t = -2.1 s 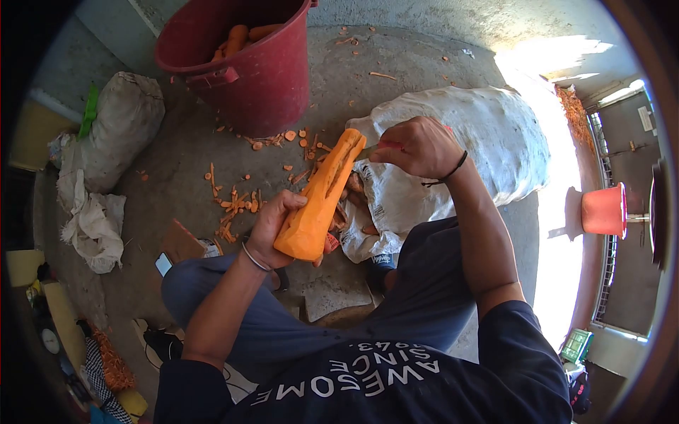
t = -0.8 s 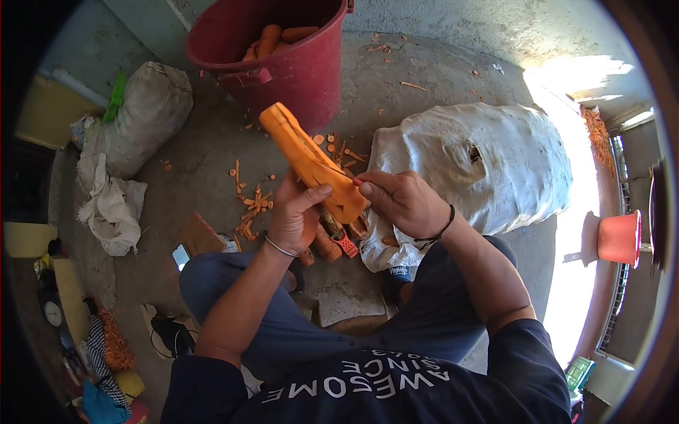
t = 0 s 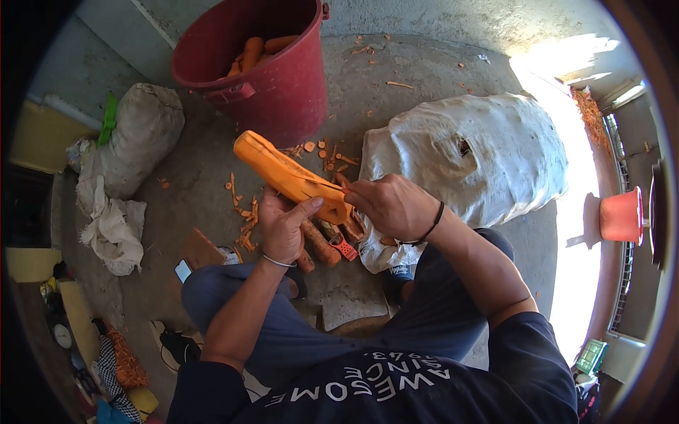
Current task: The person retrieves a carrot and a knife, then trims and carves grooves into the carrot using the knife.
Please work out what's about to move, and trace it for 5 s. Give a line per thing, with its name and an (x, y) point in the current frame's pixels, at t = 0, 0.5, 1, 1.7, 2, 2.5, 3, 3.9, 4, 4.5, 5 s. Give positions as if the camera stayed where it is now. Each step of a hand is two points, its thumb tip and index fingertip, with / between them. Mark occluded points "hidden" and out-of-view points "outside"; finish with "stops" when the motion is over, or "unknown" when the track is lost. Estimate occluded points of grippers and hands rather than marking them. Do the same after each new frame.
large peeled carrot: (294, 177) (289, 180) (299, 180) (291, 181) (285, 186) (282, 186) (310, 196) (315, 201) (319, 202) (333, 208) (318, 207)
red-handled knife: (345, 191) (341, 195) (343, 192) (343, 194) (337, 199) (339, 194) (348, 196) (356, 176) (367, 167) (364, 169) (382, 153)
left hand: (318, 197)/(300, 171) (316, 203)/(298, 173) (313, 199)/(303, 167) (314, 205)/(306, 163) (313, 207)/(296, 167) (313, 204)/(294, 169) (321, 211)/(319, 186) (298, 200)/(317, 180) (311, 208)/(330, 183) (337, 223)/(330, 177) (303, 204)/(333, 194)
right hand: (351, 200)/(359, 201) (348, 207)/(360, 206) (354, 207)/(362, 200) (354, 209)/(356, 186) (348, 211)/(354, 195) (346, 209)/(347, 189) (362, 207)/(360, 198) (356, 184)/(358, 186) (354, 179)/(358, 171) (346, 199)/(346, 175) (366, 180)/(362, 172)

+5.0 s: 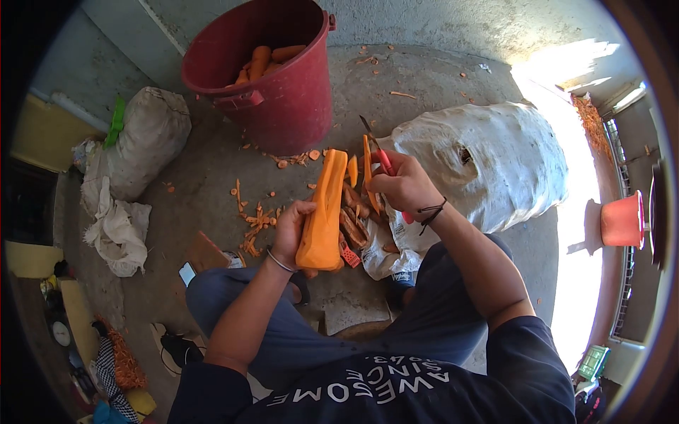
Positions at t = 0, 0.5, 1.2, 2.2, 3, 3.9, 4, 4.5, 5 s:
large peeled carrot: (324, 211) (321, 204) (316, 206) (327, 225) (329, 226) (331, 225) (332, 225) (331, 227) (332, 231)
red-handled knife: (385, 160) (385, 160) (361, 211) (362, 229) (362, 231) (363, 230) (363, 230) (366, 225) (369, 219)
left hand: (310, 207)/(338, 199) (302, 192)/(331, 194) (300, 183)/(325, 187) (318, 195)/(342, 203) (319, 197)/(343, 202) (321, 197)/(345, 201) (322, 198)/(346, 202) (323, 199)/(346, 207) (324, 201)/(347, 214)
right hand: (370, 185)/(367, 177) (369, 176)/(381, 173) (365, 222)/(366, 207) (366, 237)/(368, 221) (366, 240)/(366, 222) (365, 239)/(373, 228) (364, 239)/(372, 228) (366, 235)/(369, 219) (370, 228)/(371, 213)

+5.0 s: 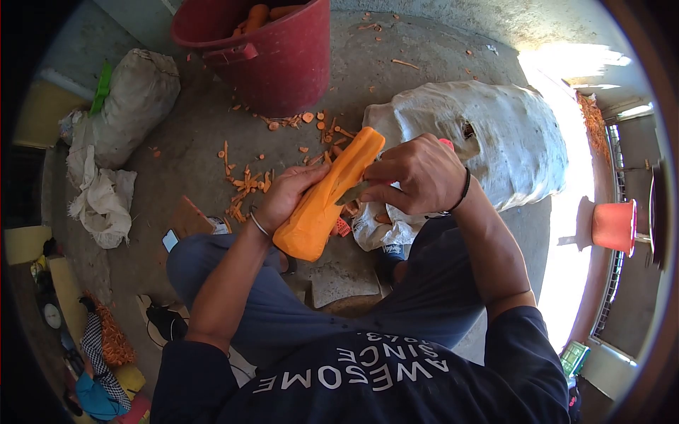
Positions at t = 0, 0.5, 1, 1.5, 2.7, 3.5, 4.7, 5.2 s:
large peeled carrot: (327, 196) (327, 199) (330, 201) (332, 204) (307, 151) (289, 145) (297, 150) (315, 168)
red-handled knife: (370, 184) (376, 178) (378, 178) (389, 165) (348, 185) (354, 184) (353, 202) (353, 172)
left hand: (321, 162)/(345, 177) (321, 164)/(345, 180) (325, 167)/(349, 185) (327, 172)/(348, 185) (287, 147)/(295, 123) (259, 137)/(271, 117) (271, 144)/(280, 121) (286, 152)/(302, 135)
right hand: (371, 195)/(373, 178) (372, 190)/(375, 177) (376, 192)/(383, 176) (387, 177)/(397, 166) (342, 162)/(335, 198) (344, 168)/(345, 199) (336, 177)/(342, 214) (325, 183)/(339, 173)

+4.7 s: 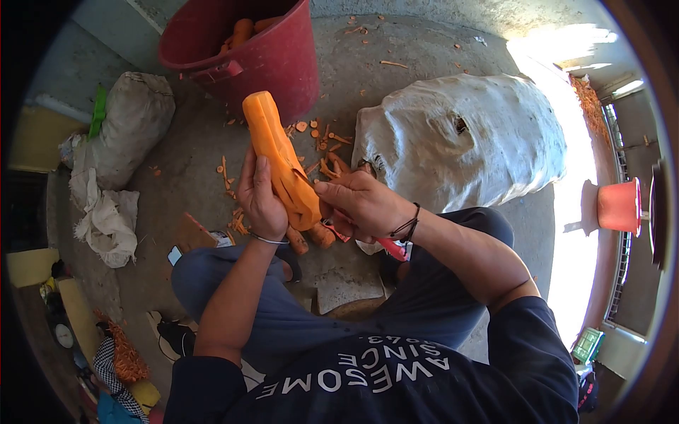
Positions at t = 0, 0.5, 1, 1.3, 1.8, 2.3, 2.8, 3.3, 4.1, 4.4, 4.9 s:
large peeled carrot: (282, 161) (301, 178) (305, 183) (307, 183) (324, 192) (330, 199) (333, 207) (332, 206) (325, 187) (329, 185) (338, 193)
red-handled knife: (338, 208) (339, 178) (358, 154) (358, 144) (356, 160) (360, 147) (363, 161) (363, 153) (392, 99) (386, 130) (384, 143)
left hand: (256, 158)/(264, 135) (271, 164)/(287, 146) (277, 168)/(302, 161) (271, 161)/(303, 161) (309, 173)/(321, 156) (317, 179)/(331, 159) (321, 186)/(339, 173) (319, 183)/(333, 168) (332, 209)/(324, 163) (340, 216)/(329, 164) (347, 217)/(338, 168)
right hand: (320, 184)/(329, 221) (311, 192)/(327, 180) (331, 155)/(336, 156) (340, 138)/(350, 161) (348, 168)/(370, 167) (358, 154)/(370, 155) (358, 165)/(379, 166) (356, 164)/(381, 162) (385, 113)/(386, 96) (382, 130)/(380, 109) (371, 176)/(351, 152)

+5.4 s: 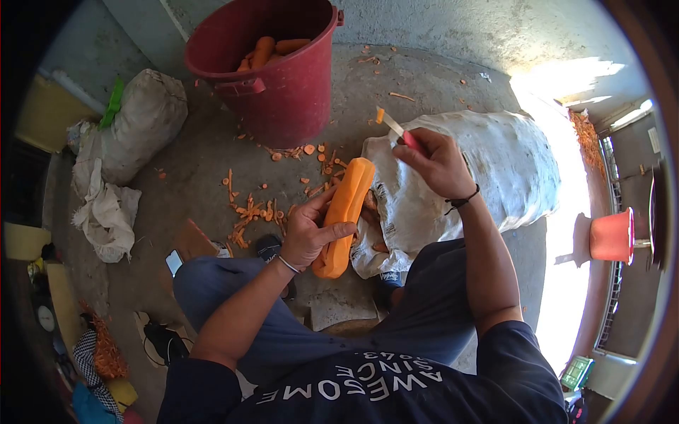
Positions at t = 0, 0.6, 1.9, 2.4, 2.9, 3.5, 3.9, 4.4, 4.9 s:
large peeled carrot: (344, 217) (340, 221) (320, 206) (320, 160) (339, 213) (329, 220) (318, 208) stops
red-handled knife: (408, 139) (386, 174) (360, 202) (397, 156) (383, 161) (385, 141) (368, 167) (366, 173) (366, 174)
left hand: (352, 225)/(346, 187) (348, 224)/(347, 189) (300, 183)/(324, 181) (246, 204)/(293, 167) (316, 192)/(348, 203) (307, 190)/(342, 200) (291, 178)/(325, 185) stops
right hand: (396, 152)/(406, 147) (378, 186)/(393, 179) (341, 226)/(347, 212) (393, 156)/(368, 159) (373, 155)/(364, 165) (384, 148)/(379, 144) (376, 172)/(371, 169) (369, 180)/(366, 174) (369, 181)/(367, 175)

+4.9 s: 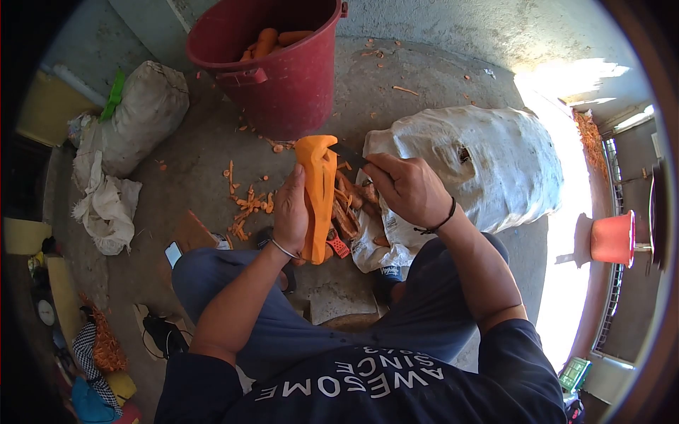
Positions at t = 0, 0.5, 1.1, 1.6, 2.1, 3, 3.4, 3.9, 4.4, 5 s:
large peeled carrot: (317, 196) (319, 199) (320, 200) (322, 204) (319, 201) (322, 206) (324, 208) (331, 210) (318, 197) (316, 193)
red-handled knife: (369, 165) (376, 164) (373, 169) (376, 175) (367, 179) (363, 187) (352, 187) (386, 182) (356, 180) (351, 183)
left hand: (292, 165)/(322, 174) (298, 167)/(327, 174) (300, 168)/(328, 178) (308, 174)/(330, 180) (304, 172)/(324, 177) (307, 177)/(329, 182) (299, 181)/(327, 181) (322, 181)/(339, 188) (297, 171)/(319, 173) (299, 174)/(309, 170)
right hand: (372, 172)/(369, 166) (379, 170)/(380, 167) (375, 175)/(377, 173) (376, 181)/(380, 181) (366, 183)/(365, 181) (360, 191)/(364, 195) (352, 193)/(357, 196) (392, 187)/(397, 191) (363, 196)/(356, 173) (357, 203)/(352, 178)

